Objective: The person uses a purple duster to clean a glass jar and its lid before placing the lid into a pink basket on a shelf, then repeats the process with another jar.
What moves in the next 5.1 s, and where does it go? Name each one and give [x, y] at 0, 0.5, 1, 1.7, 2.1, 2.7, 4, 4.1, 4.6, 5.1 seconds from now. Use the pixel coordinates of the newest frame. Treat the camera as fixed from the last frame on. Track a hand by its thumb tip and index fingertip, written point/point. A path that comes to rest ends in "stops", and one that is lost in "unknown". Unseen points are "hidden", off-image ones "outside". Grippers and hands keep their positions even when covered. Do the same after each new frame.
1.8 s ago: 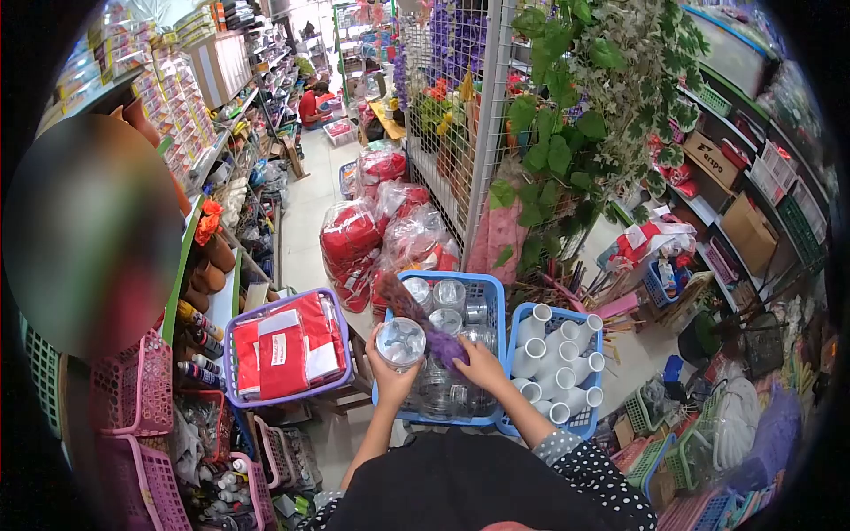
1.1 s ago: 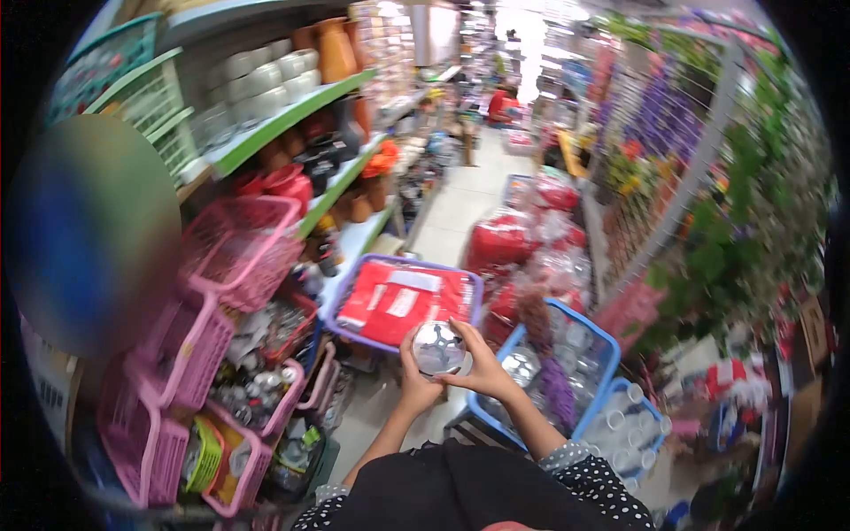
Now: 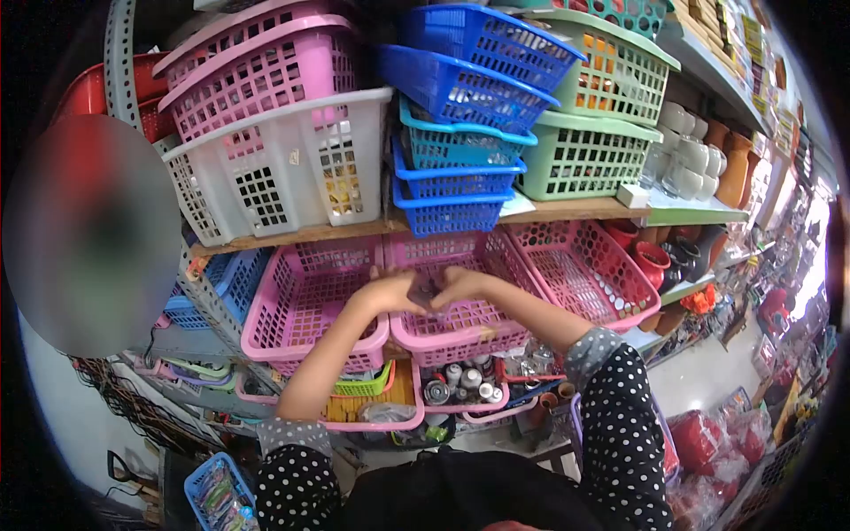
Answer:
left hand: [425, 316]/[414, 286] [410, 316]/[409, 317] [420, 293]/[420, 292] [503, 401]/[512, 389] [572, 509]/[578, 510] outside outside outside outside outside
right hand: [431, 309]/[436, 297] [424, 319]/[406, 297] [425, 307]/[413, 270] [520, 423]/[526, 392] outside/[580, 527] outside unknown

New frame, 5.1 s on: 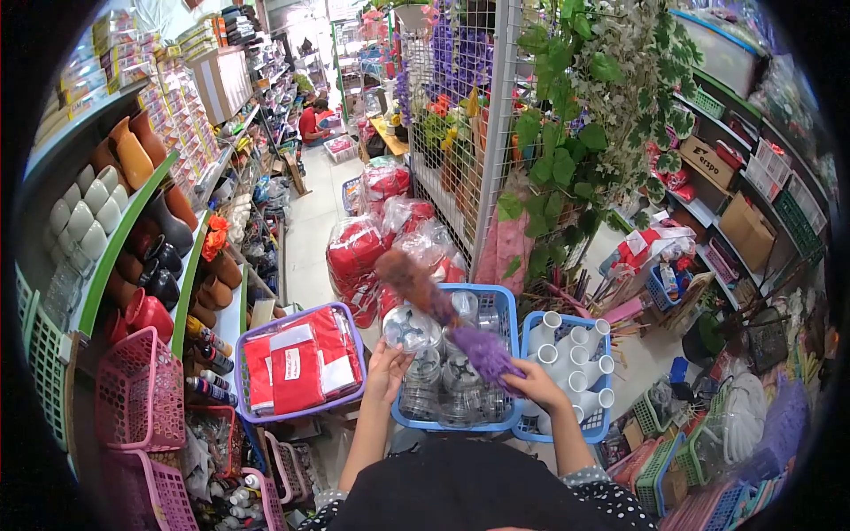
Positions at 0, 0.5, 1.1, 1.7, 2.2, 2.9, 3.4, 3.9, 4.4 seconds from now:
purple and brown feather duster: [452, 323] [466, 327] [457, 328] [444, 350] [488, 273] [458, 281] [467, 331] [452, 351] [461, 352]
clear round lidded jar: [409, 332] [427, 337] [430, 336] [415, 340] [451, 343] [447, 344] [419, 326] [410, 331] [409, 331]
left hand: [397, 348]/[394, 332] [416, 349]/[413, 334] [428, 349]/[423, 333] [420, 340]/[414, 326] [445, 370]/[450, 348] [463, 369]/[432, 318] [443, 341]/[405, 303] [428, 345]/[423, 316] [431, 337]/[414, 313]
right hand: [501, 378]/[498, 360] [509, 387]/[509, 369] [510, 389]/[508, 365] [509, 396]/[504, 374] [485, 325]/[486, 331] [485, 348]/[486, 338] [520, 385]/[522, 367] [517, 395]/[511, 377] [523, 398]/[521, 380]

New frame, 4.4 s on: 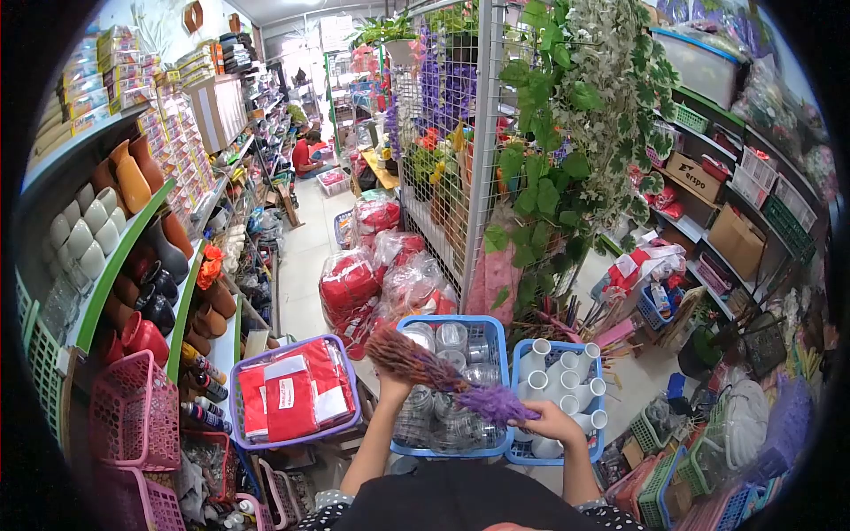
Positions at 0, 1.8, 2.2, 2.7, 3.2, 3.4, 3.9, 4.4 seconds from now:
purple and brown feather duster: [452, 381] [457, 369] [474, 353] [478, 354] [455, 363] [458, 351] [458, 348] [457, 336]
clear round lidded jar: [400, 361] [405, 350] [419, 345] [426, 350] [416, 353] [417, 359] [424, 362] [443, 367]
left hand: [421, 367]/[404, 344] [417, 353]/[405, 342] [429, 354]/[411, 346] [422, 345]/[424, 335] [399, 342]/[417, 333] [401, 344]/[415, 335] [416, 343]/[427, 336] [432, 357]/[438, 348]
right hand: [512, 422]/[509, 405] [517, 420]/[517, 396] [520, 414]/[524, 392] [523, 418]/[525, 401] [520, 410]/[514, 386] [523, 401]/[518, 376] [520, 395]/[517, 373] [495, 397]/[500, 381]

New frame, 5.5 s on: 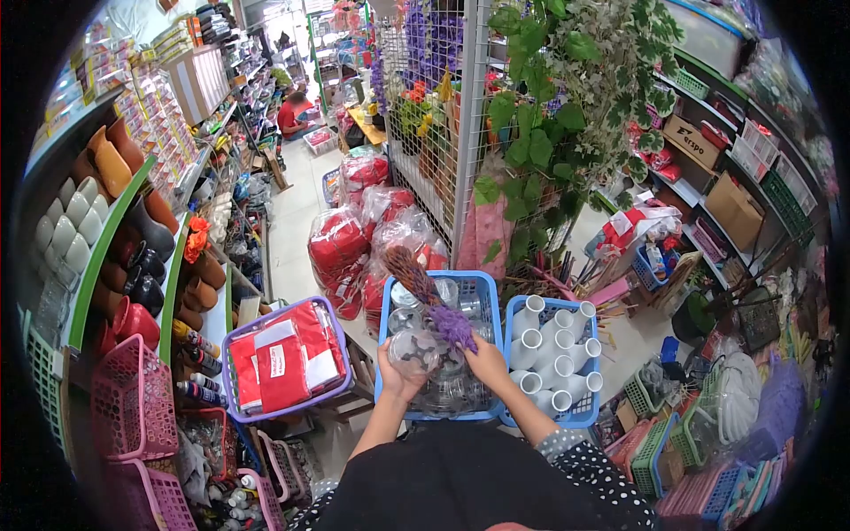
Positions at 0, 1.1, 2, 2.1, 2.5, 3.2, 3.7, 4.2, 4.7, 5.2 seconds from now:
purple and brown feather duster: [433, 303] [428, 330] stops
clear round lidded jar: [413, 353] [267, 434] hidden hidden outside outside hidden hidden hidden hidden
clear round lidded jar: hidden hidden hidden hidden hidden hidden hidden [439, 394] [439, 394] [444, 372]
left hand: [386, 340]/[419, 329] [247, 432]/[259, 407] unknown
right hand: [461, 346]/[467, 332] [293, 455]/[250, 405] unknown

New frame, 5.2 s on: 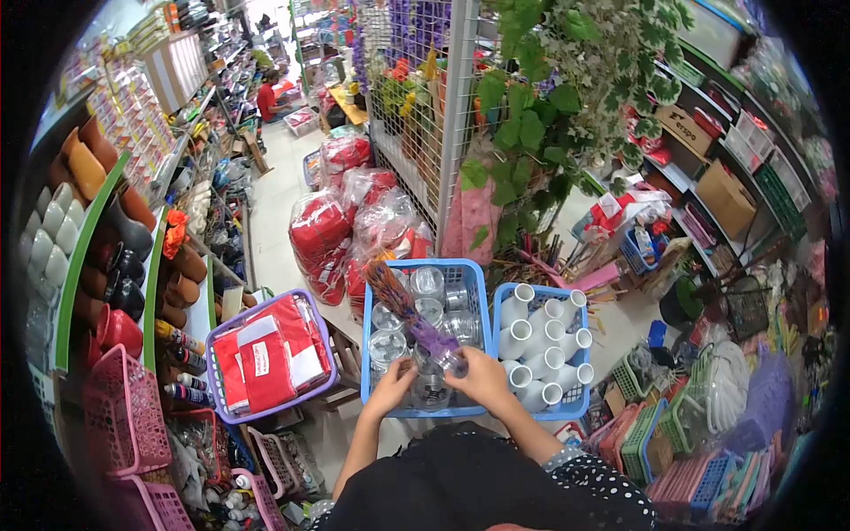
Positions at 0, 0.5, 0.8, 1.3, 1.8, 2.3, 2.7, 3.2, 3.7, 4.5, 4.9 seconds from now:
purple and brown feather duster: [416, 323] [416, 323] [414, 322] [415, 328] [447, 300] [420, 321] [423, 311] [402, 329] [425, 294] [451, 244] [446, 238]
clear round lidded jar: [432, 368] [395, 343] [378, 330] [377, 317] [402, 311] [390, 308] [395, 314] [395, 298] [395, 302] [398, 314] [424, 321]
left hand: [415, 368]/[412, 359] [389, 355]/[381, 334] [363, 347]/[363, 321] [367, 324]/[372, 300] [378, 320]/[386, 293] [373, 311]/[382, 288] [377, 316]/[385, 290] [374, 317]/[382, 295] [374, 321]/[377, 293] [407, 339]/[400, 304] [422, 351]/[424, 313]
right hand: [444, 376]/[457, 355] [423, 364]/[429, 336] [445, 369]/[460, 349] [486, 356]/[481, 353] [505, 350]/[505, 348] [488, 361]/[491, 349] [481, 364]/[485, 348] [470, 374]/[476, 357] [476, 359]/[484, 350] [463, 301]/[460, 318] [442, 303]/[449, 310]

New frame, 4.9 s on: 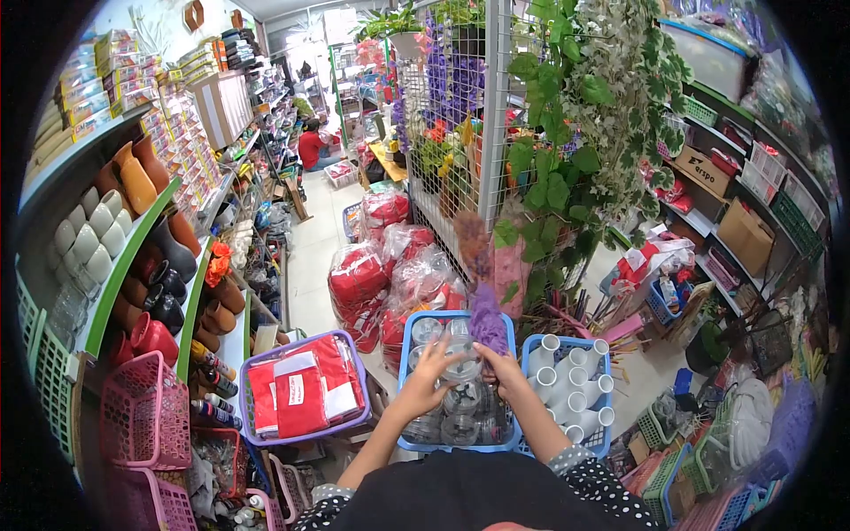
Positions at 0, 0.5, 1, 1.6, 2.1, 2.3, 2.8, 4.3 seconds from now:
purple and brown feather duster: [481, 289] [437, 322] [500, 332] [475, 349] [451, 378] [457, 364] [463, 357] [440, 387]
clear round lidded jar: [458, 362] [434, 352] [419, 339] [420, 343] [412, 353] [413, 351] [414, 356] [407, 364]
left hand: [455, 387]/[459, 352] [456, 371]/[419, 334] [444, 357]/[402, 322] [442, 358]/[401, 324] [423, 363]/[420, 340] [437, 360]/[396, 327] [435, 375]/[397, 334] [413, 363]/[413, 352]
right hand: [475, 345]/[481, 352] [485, 377]/[486, 367] [539, 391]/[540, 386] [521, 409]/[525, 397] [519, 416]/[520, 405] [518, 412]/[522, 399] [510, 417]/[517, 403] [493, 444]/[500, 430]

